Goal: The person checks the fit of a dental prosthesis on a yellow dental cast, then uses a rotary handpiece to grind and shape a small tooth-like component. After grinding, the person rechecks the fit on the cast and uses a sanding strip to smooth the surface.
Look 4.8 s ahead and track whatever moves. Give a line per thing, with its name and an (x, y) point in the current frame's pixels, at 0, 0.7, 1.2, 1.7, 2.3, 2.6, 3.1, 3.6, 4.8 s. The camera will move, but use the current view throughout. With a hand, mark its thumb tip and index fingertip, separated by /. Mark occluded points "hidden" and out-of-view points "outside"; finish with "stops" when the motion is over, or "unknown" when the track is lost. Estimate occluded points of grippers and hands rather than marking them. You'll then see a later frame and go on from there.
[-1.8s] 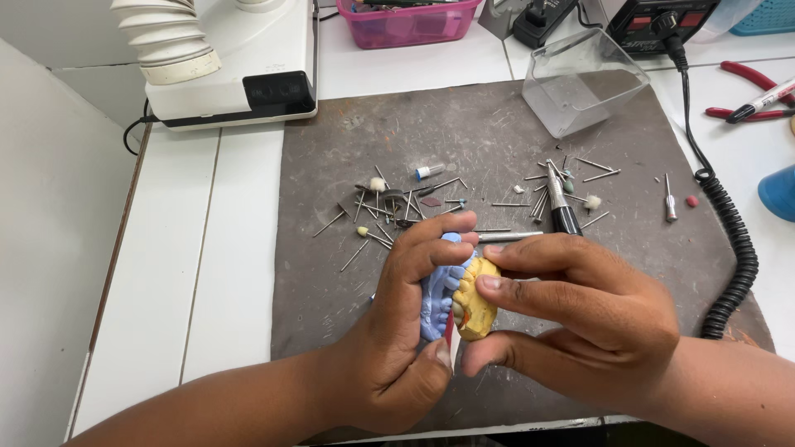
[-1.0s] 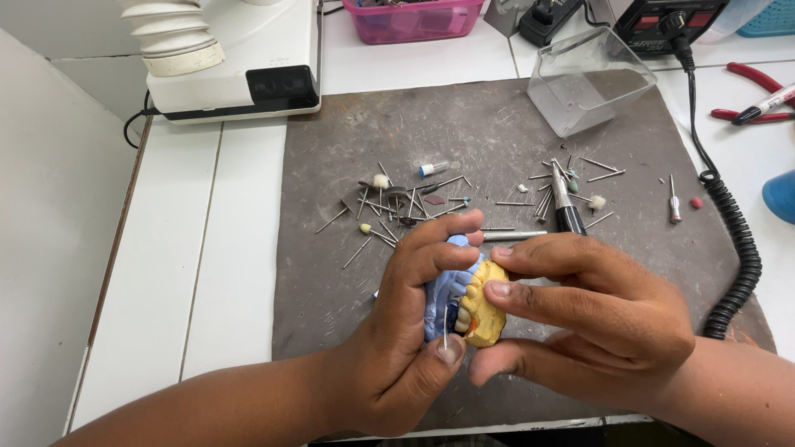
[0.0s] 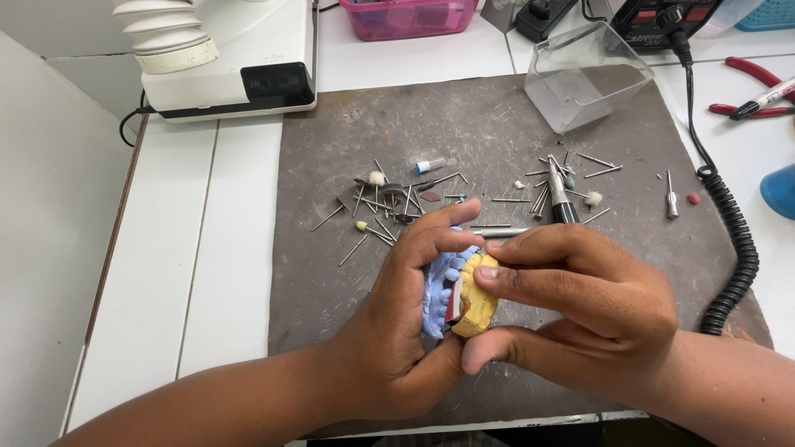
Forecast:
yellow dental cast: (477, 296) (478, 289) (476, 293) (481, 299) (473, 284) (484, 276) (484, 278) (488, 287) (489, 305)
red and blue articulating paper strip: (453, 305) (463, 308) (468, 328) (464, 331) (465, 319) (484, 303) (473, 310) (472, 324) (467, 338)
left hand: (473, 335)/(457, 243) (474, 332)/(459, 245) (453, 348)/(457, 255) (451, 359)/(457, 260) (446, 336)/(469, 253) (466, 357)/(463, 273) (464, 366)/(454, 286) (462, 368)/(451, 297) (466, 346)/(468, 263)
right hand: (474, 367)/(486, 271) (474, 372)/(487, 271) (483, 332)/(487, 280) (484, 361)/(493, 283) (477, 329)/(483, 277) (485, 349)/(501, 267) (487, 355)/(496, 268) (492, 358)/(500, 267) (503, 376)/(499, 274)

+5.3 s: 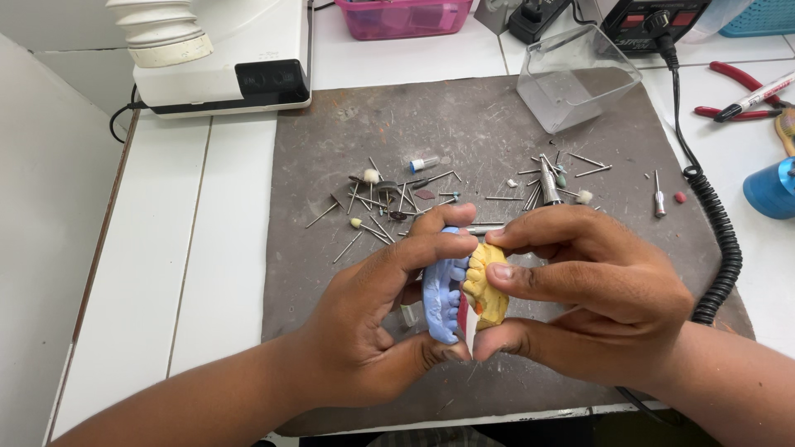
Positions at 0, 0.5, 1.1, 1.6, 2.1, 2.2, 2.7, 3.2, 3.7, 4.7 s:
blue dental cast: (441, 288) (441, 291) (443, 297) (442, 300) (443, 304) (443, 302) (445, 300) (440, 280) (379, 202) (372, 228)
yellow dental cast: (486, 286) (485, 288) (487, 296) (485, 298) (487, 300) (487, 299) (488, 296) (482, 266) (491, 193) (510, 207)
red and blue articulating paper strip: (465, 318) (470, 321) (477, 332) (480, 333) (481, 338) (482, 334) (483, 331) (479, 302) (415, 228) (446, 228)
small ivory dental bridge: hidden hidden hidden hidden hidden hidden hidden hidden (451, 296) (467, 298)
black and silver rotary handpiece: (551, 199) (551, 199) (551, 199) (551, 199) (551, 199) (551, 199) (551, 199) (551, 199) (551, 199) (575, 280)
left hand: (463, 359)/(466, 243) (464, 363)/(464, 247) (475, 358)/(469, 268) (476, 358)/(470, 272) (478, 357)/(473, 273) (477, 356)/(475, 270) (477, 355)/(472, 269) (466, 328)/(462, 239) (405, 215)/(393, 174) (476, 323)/(462, 296)
right hand: (485, 356)/(497, 272) (492, 359)/(502, 278) (493, 351)/(496, 292) (491, 330)/(495, 287) (494, 332)/(497, 291) (489, 328)/(495, 287) (494, 329)/(498, 283) (490, 310)/(491, 263) (540, 153)/(480, 166) (511, 174)/(518, 148)

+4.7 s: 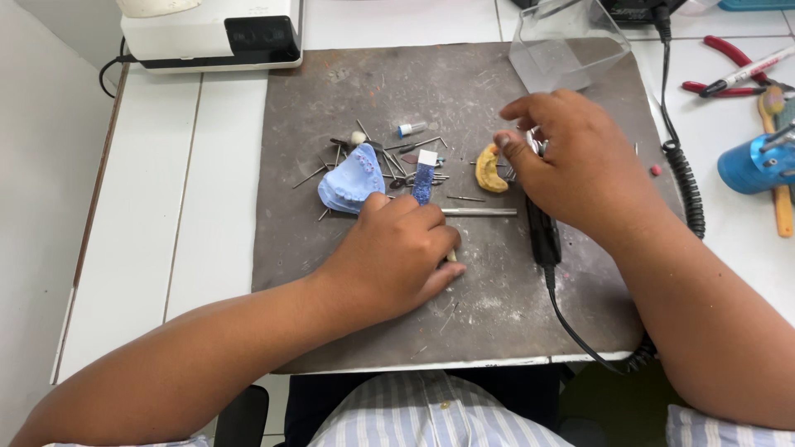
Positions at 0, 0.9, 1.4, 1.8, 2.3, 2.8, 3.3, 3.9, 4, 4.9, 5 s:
small ivory dental bridge: (451, 256) (446, 244) (440, 246) (434, 237) (442, 240) (444, 241) (449, 248) stops
black and silver rotary handpiece: (542, 223) (572, 155) (536, 144) (498, 169) (494, 206) (494, 215) (491, 221) (487, 223) stops
left hand: (458, 278)/(446, 254) (438, 257)/(453, 235) (433, 263)/(446, 231) (429, 256)/(438, 221) (435, 257)/(446, 224) (437, 257)/(443, 228) (439, 261)/(441, 241) stops
right hand: (499, 136)/(508, 111) (574, 129)/(546, 120) (507, 152)/(524, 168) (498, 197)/(494, 168) (457, 255)/(510, 223) (457, 254)/(508, 227) (457, 254)/(510, 234) stops

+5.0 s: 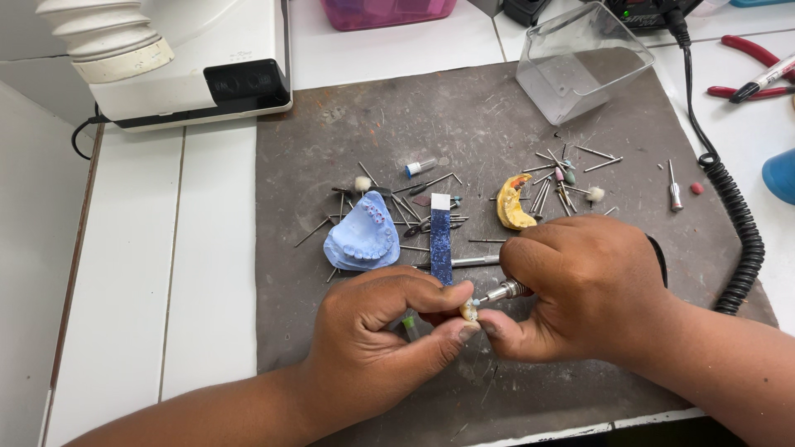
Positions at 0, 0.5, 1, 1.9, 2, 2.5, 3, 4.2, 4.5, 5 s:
left hand: (464, 332)/(464, 302) (466, 330)/(463, 303) (462, 328)/(471, 289) (463, 325)/(468, 290) (463, 325)/(468, 290) (463, 325)/(470, 287) (463, 333)/(469, 291) (451, 321)/(464, 286) stops

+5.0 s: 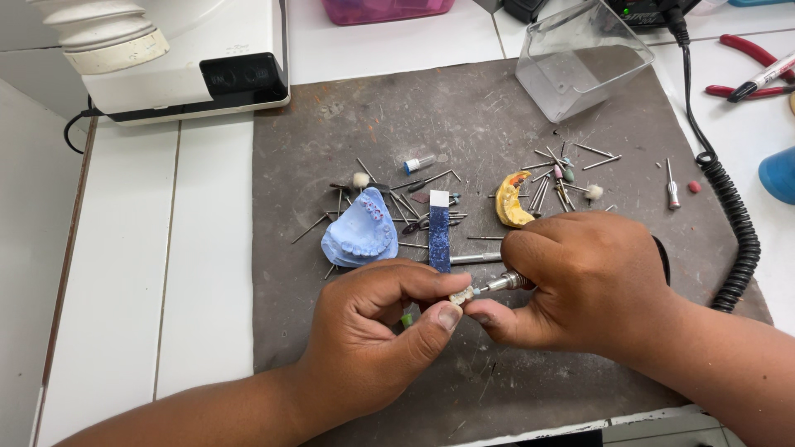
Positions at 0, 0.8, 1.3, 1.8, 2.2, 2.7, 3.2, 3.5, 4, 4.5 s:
black and silver rotary handpiece: (514, 279) (518, 281) (517, 283) (514, 279) (511, 284) (513, 282) (512, 286) (513, 282) (515, 276) (531, 318)
right hand: (472, 308)/(537, 279) (471, 308)/(538, 279) (473, 308)/(537, 282) (469, 305)/(539, 277) (471, 310)/(542, 282) (472, 312)/(545, 281) (473, 312)/(543, 283) (473, 309)/(540, 280) (470, 303)/(539, 275) (475, 313)/(484, 276)

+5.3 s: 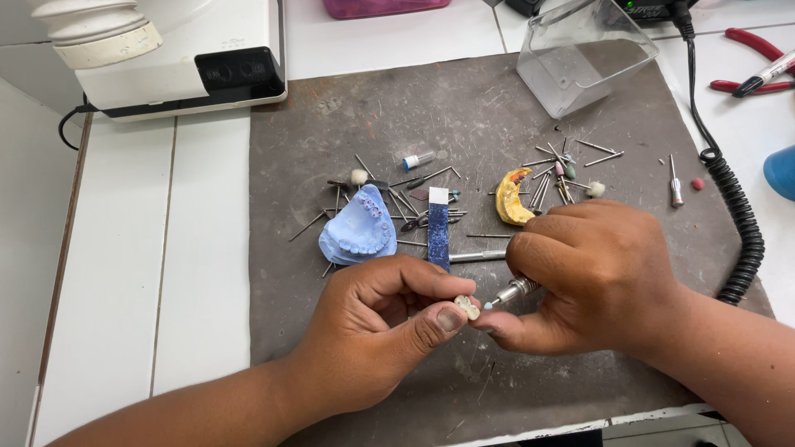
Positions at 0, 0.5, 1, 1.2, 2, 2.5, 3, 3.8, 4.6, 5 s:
left hand: (453, 316)/(468, 297) (455, 311)/(474, 296) (455, 308)/(474, 296) (456, 308)/(475, 297) (453, 308)/(475, 294) (453, 308)/(474, 294) (454, 307)/(470, 296) (454, 307)/(473, 296) (452, 302)/(468, 288) (452, 300)/(466, 281)

